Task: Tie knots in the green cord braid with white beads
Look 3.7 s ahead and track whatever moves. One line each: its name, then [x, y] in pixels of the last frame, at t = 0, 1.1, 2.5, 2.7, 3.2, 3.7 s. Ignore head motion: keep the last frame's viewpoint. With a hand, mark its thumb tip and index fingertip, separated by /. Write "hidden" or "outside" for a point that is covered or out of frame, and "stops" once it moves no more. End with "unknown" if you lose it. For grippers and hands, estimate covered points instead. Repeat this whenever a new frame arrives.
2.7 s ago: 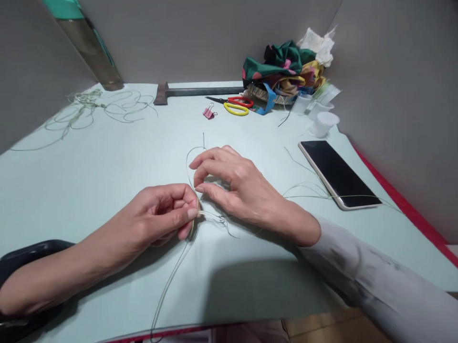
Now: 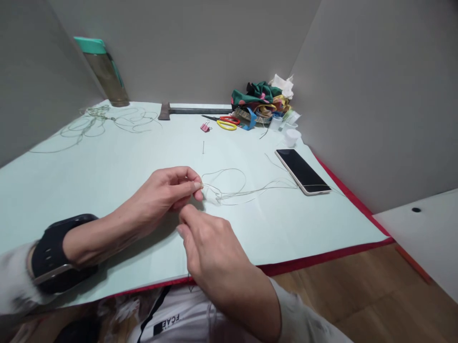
left hand: [207, 186]/[198, 190] [199, 188]/[196, 199] [189, 198]/[199, 202] [192, 188]/[201, 194] [194, 186]/[198, 194] [198, 182]/[201, 191]
right hand: [185, 232]/[182, 239] [206, 174]/[211, 182] [200, 186]/[203, 193] [200, 183]/[204, 191] [208, 177]/[207, 186] [212, 180]/[218, 189]

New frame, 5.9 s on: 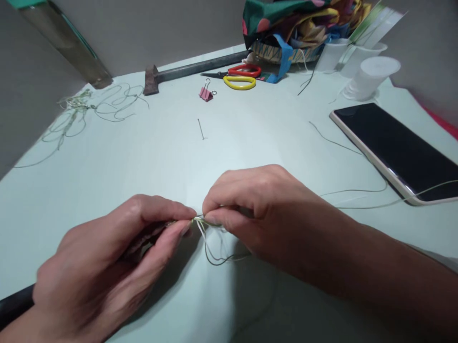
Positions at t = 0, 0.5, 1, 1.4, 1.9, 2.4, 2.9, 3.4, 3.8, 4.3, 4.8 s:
green cord braid with white beads: [197, 219] [199, 223] [182, 218] [182, 229] [184, 234] [174, 238] [171, 227] [174, 227] [177, 219] [175, 220] [173, 226]
left hand: [178, 224]/[191, 222] [189, 217]/[194, 230] [182, 215]/[177, 231] [178, 221]/[170, 244] [180, 230]/[170, 252] [188, 235]/[172, 257] [188, 225]/[174, 239] [176, 225]/[171, 244] [174, 215]/[175, 235] [177, 217]/[177, 237] [178, 223]/[175, 245]
right hand: [215, 212]/[218, 238] [217, 176]/[212, 190] [228, 142]/[217, 144] [214, 260]/[194, 225] [257, 266]/[228, 244] [176, 245]/[187, 256] [197, 264]/[193, 284] unknown

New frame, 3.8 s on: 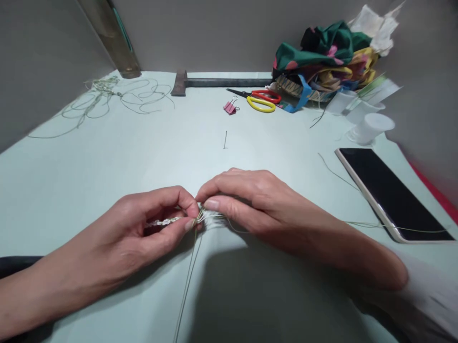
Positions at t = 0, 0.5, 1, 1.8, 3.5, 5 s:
green cord braid with white beads: [198, 216] [197, 217] [198, 222] [200, 227] [197, 219] [190, 215]
left hand: [195, 213]/[191, 232] [198, 215]/[197, 233] [200, 220]/[196, 240] [196, 225]/[196, 236] [207, 220]/[196, 229] [208, 209]/[196, 221]
right hand: [207, 194]/[195, 210] [214, 205]/[207, 224] [207, 211]/[210, 231] [214, 205]/[210, 222] [229, 245]/[208, 256] [205, 219]/[178, 237]

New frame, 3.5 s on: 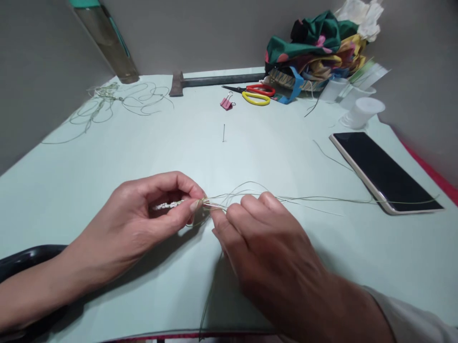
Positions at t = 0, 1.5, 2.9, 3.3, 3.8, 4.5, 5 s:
left hand: [211, 202]/[202, 211] [212, 192]/[201, 205] [211, 198]/[205, 204] [208, 198]/[206, 203] [205, 196]/[204, 202] stops
right hand: [233, 224]/[214, 237] [209, 199]/[187, 211] [206, 203]/[209, 209] [202, 205]/[202, 212] [206, 199]/[204, 213] [209, 201]/[206, 213] [211, 208]/[207, 219]

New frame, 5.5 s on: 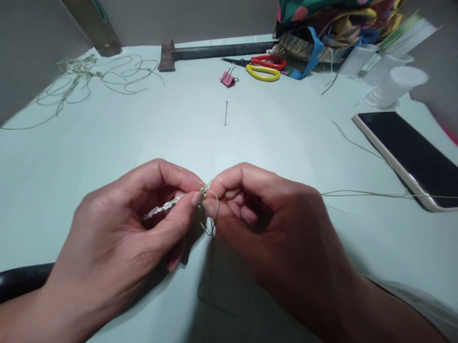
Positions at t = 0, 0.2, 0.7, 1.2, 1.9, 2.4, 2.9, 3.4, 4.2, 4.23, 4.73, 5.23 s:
left hand: [202, 196]/[206, 201] [203, 195]/[204, 201] [207, 195]/[210, 200] [211, 195]/[205, 193] [207, 200]/[192, 203] [205, 199]/[191, 205] [200, 196]/[206, 202] [196, 198]/[201, 204] [199, 197]/[209, 204] [199, 197]/[209, 204] [199, 198]/[208, 206] [195, 200]/[201, 211]
right hand: [205, 208]/[206, 221] [211, 204]/[206, 217] [194, 214]/[201, 210] [210, 207]/[206, 222] [216, 217]/[230, 220] [221, 202]/[225, 211] [202, 187]/[194, 176] [224, 199]/[219, 211] [222, 193]/[210, 199] [222, 192]/[210, 198] [224, 201]/[212, 203] [225, 200]/[212, 203]

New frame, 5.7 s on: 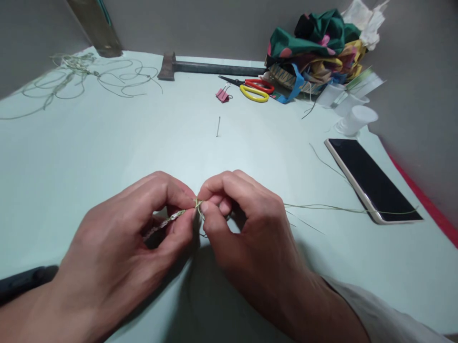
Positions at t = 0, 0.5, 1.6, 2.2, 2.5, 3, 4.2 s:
green cord braid with white beads: [197, 205] [198, 203] [195, 208] [195, 207] [193, 206] [194, 207] [187, 201]
left hand: [186, 209]/[192, 219] [187, 206]/[196, 218] [187, 211]/[196, 219] [182, 210]/[190, 219] [179, 211]/[191, 219] [182, 211]/[192, 219] [201, 206]/[197, 206]
right hand: [213, 208]/[203, 216] [214, 204]/[208, 214] [189, 230]/[209, 222] [172, 224]/[211, 219] [155, 236]/[209, 220] [180, 230]/[213, 216] unknown

